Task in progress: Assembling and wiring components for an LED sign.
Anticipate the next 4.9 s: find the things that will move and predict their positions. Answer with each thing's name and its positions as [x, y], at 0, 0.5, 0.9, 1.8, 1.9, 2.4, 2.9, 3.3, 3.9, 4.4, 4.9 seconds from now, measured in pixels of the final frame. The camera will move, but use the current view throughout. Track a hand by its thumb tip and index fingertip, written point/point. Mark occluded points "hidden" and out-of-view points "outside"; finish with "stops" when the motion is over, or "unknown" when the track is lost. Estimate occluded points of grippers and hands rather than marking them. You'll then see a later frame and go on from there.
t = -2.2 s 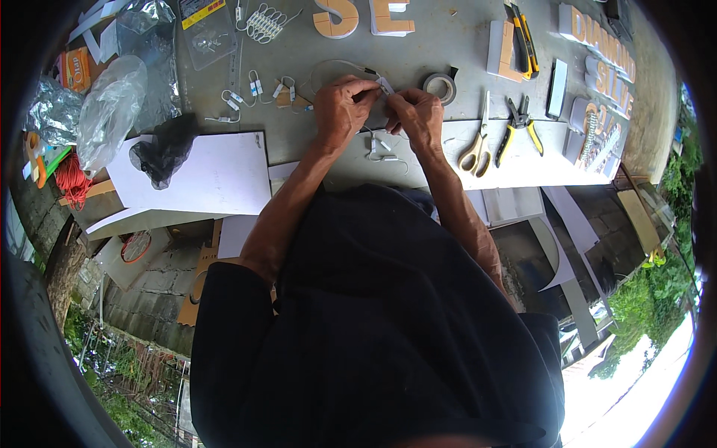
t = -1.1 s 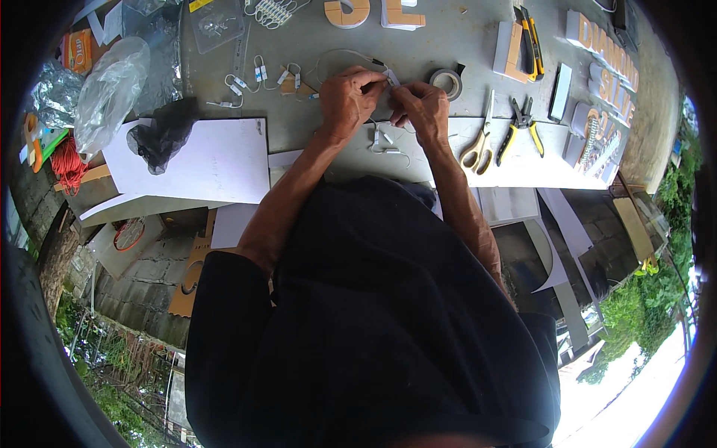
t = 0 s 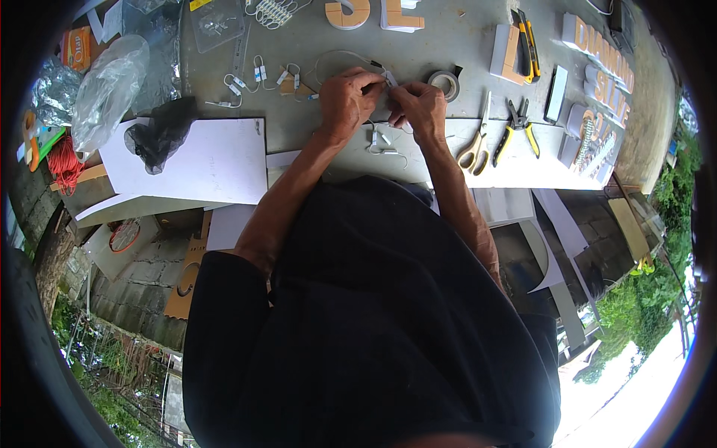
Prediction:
white L-shaped backing plate with wired LED module: [390, 78] [391, 79] [391, 78] [391, 79] [395, 85] [394, 101] [388, 96] [386, 98] [389, 94] [389, 98] [381, 91]
left hand: [381, 84]/[381, 76] [382, 85]/[381, 78] [382, 85]/[382, 79] [391, 73]/[374, 62] [390, 73]/[374, 63] [389, 80]/[376, 79] [397, 114]/[395, 119] [394, 116]/[394, 121] [392, 112]/[394, 115] [392, 118]/[393, 120] [388, 109]/[386, 114]
right hand: [394, 90]/[392, 97] [393, 89]/[392, 97] [394, 89]/[392, 97] [397, 83]/[397, 93] [403, 90]/[399, 98] [416, 123]/[412, 114] [405, 130]/[407, 120] [403, 130]/[404, 120] [399, 125]/[401, 113] [398, 125]/[397, 129] [433, 123]/[443, 118]

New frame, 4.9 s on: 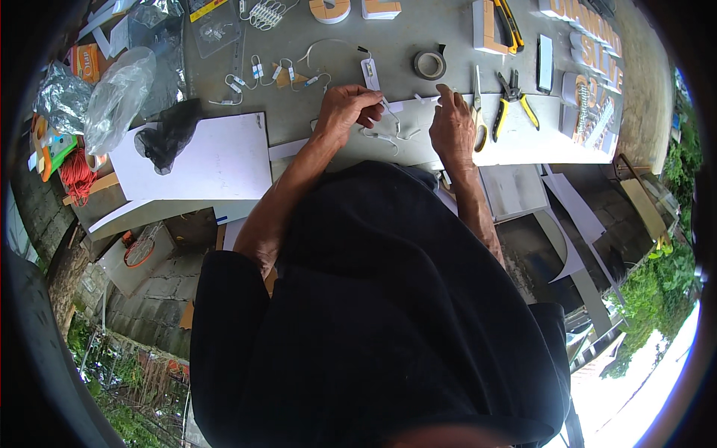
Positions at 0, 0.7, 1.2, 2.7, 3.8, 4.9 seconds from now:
white L-shaped backing plate with wired LED module: [372, 78] [390, 86] [381, 77] [373, 65] stops
left hand: [381, 95]/[380, 101] [372, 79]/[378, 62] [362, 66]/[365, 52] [370, 74]/[366, 67] stops
right hand: [427, 105]/[436, 99] [413, 102]/[413, 101] [399, 85]/[399, 90] [385, 79]/[384, 89] [380, 80]/[380, 92] [380, 81]/[378, 92]

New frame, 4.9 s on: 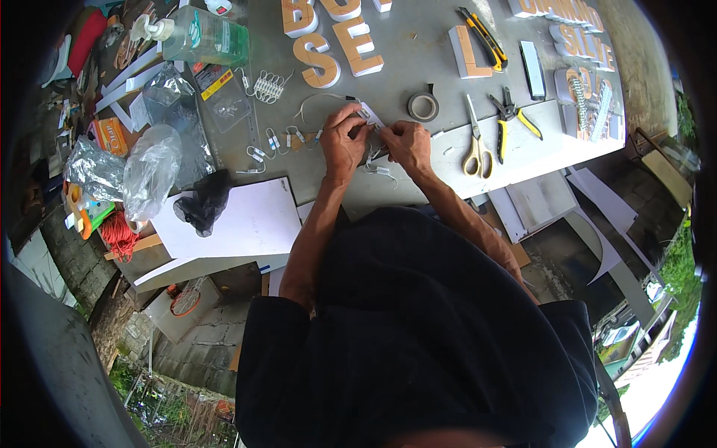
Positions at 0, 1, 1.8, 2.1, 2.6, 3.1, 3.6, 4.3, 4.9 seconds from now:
left hand: [369, 127]/[364, 121] [372, 122]/[366, 118] [373, 122]/[367, 118] [373, 121]/[367, 119] [373, 122]/[368, 119] [373, 122]/[367, 118] [373, 123]/[366, 120] [375, 125]/[365, 109] [374, 121]/[359, 91]

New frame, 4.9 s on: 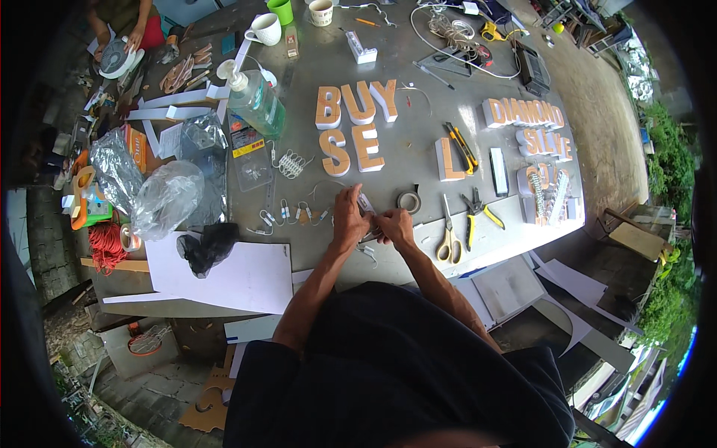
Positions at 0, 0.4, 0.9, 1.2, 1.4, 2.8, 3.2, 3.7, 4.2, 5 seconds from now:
white L-shaped backing plate with wired LED module: [367, 207] [367, 205] [367, 203] [367, 204] [367, 204] [363, 205] [352, 213] [367, 220] stops
left hand: [367, 211]/[359, 184] [367, 209]/[359, 182] [367, 210]/[360, 184] [368, 210]/[361, 184] [368, 211]/[361, 185] [368, 209]/[353, 195] [348, 215]/[350, 189] [367, 221]/[363, 204] [369, 223]/[366, 207] [371, 227]/[368, 213]
right hand: [375, 217]/[376, 225] [375, 214]/[376, 223] [375, 214]/[377, 223] [376, 214]/[377, 223] [375, 215]/[377, 224] [368, 227]/[371, 226] [368, 252]/[368, 250] [389, 242]/[382, 245] [392, 238]/[382, 243] [390, 237]/[380, 244]

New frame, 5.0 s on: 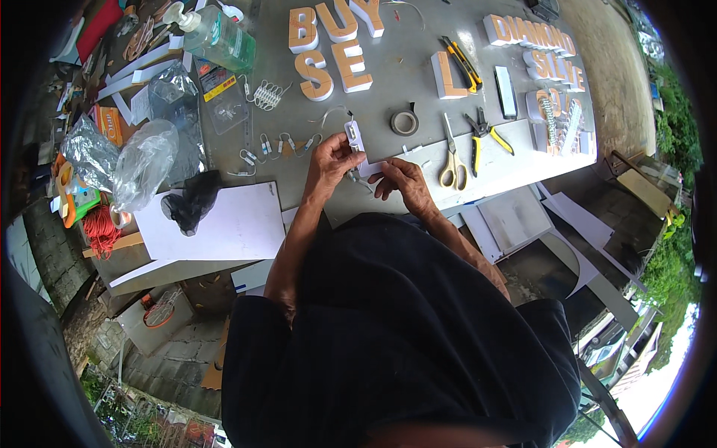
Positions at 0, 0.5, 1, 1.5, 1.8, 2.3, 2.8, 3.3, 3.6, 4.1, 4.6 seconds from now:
white L-shaped backing plate with wired LED module: [358, 150] [358, 148] [357, 138] [339, 146] [330, 151] [355, 155] [381, 140] [400, 137] [426, 142] [450, 162] [450, 160]
clear ballpoint pen with black tip: outside outside outside outside outside outside outside [473, 22] [530, 120] [530, 169] [524, 169]
left hand: [363, 153]/[360, 139] [366, 154]/[359, 139] [370, 147]/[357, 130] [340, 138]/[340, 123] [323, 139]/[335, 126] [336, 140]/[358, 126] [361, 125]/[377, 113] [379, 123]/[392, 108] [408, 126]/[420, 111] [434, 145]/[445, 126] [434, 146]/[445, 125]
right hand: [386, 163]/[375, 173] [386, 163]/[375, 172] [381, 165]/[375, 164] [410, 171]/[407, 165] [459, 151]/[458, 146] [449, 18]/[448, 5] [438, 7]/[434, 2] [460, 51]/[451, 47] [483, 125]/[476, 115] [471, 162]/[474, 149] [468, 163]/[472, 148]

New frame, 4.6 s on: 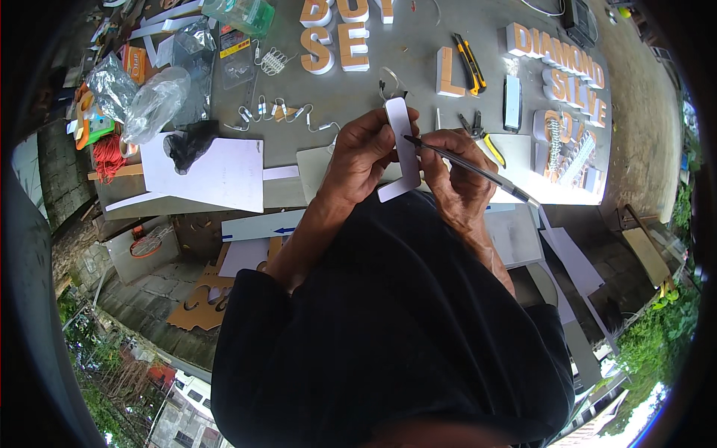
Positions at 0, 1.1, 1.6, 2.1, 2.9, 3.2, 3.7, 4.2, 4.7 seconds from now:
white L-shaped backing plate with wired LED module: [404, 147] [353, 134] [335, 134] [345, 133] [352, 138] [351, 126] [364, 91] [390, 112] [396, 122]
clear ballpoint pen with black tip: [473, 169] [449, 115] [480, 105] [471, 108] stops
orange pencil: hidden hidden hidden outside outside outside outside [429, 86] [431, 119]
left hand: [387, 128]/[409, 112] [333, 114]/[357, 98] [323, 122]/[343, 112] [332, 118]/[349, 111] [344, 126]/[359, 124] [340, 113]/[357, 110] [340, 76]/[368, 64] [366, 93]/[394, 80] [377, 104]/[401, 91]
right hand: [422, 153]/[428, 139] [443, 146]/[451, 137] [481, 129]/[487, 125] [481, 80]/[480, 78] outside outside [437, 71]/[430, 65] [419, 127]/[425, 114] [419, 133]/[423, 121]

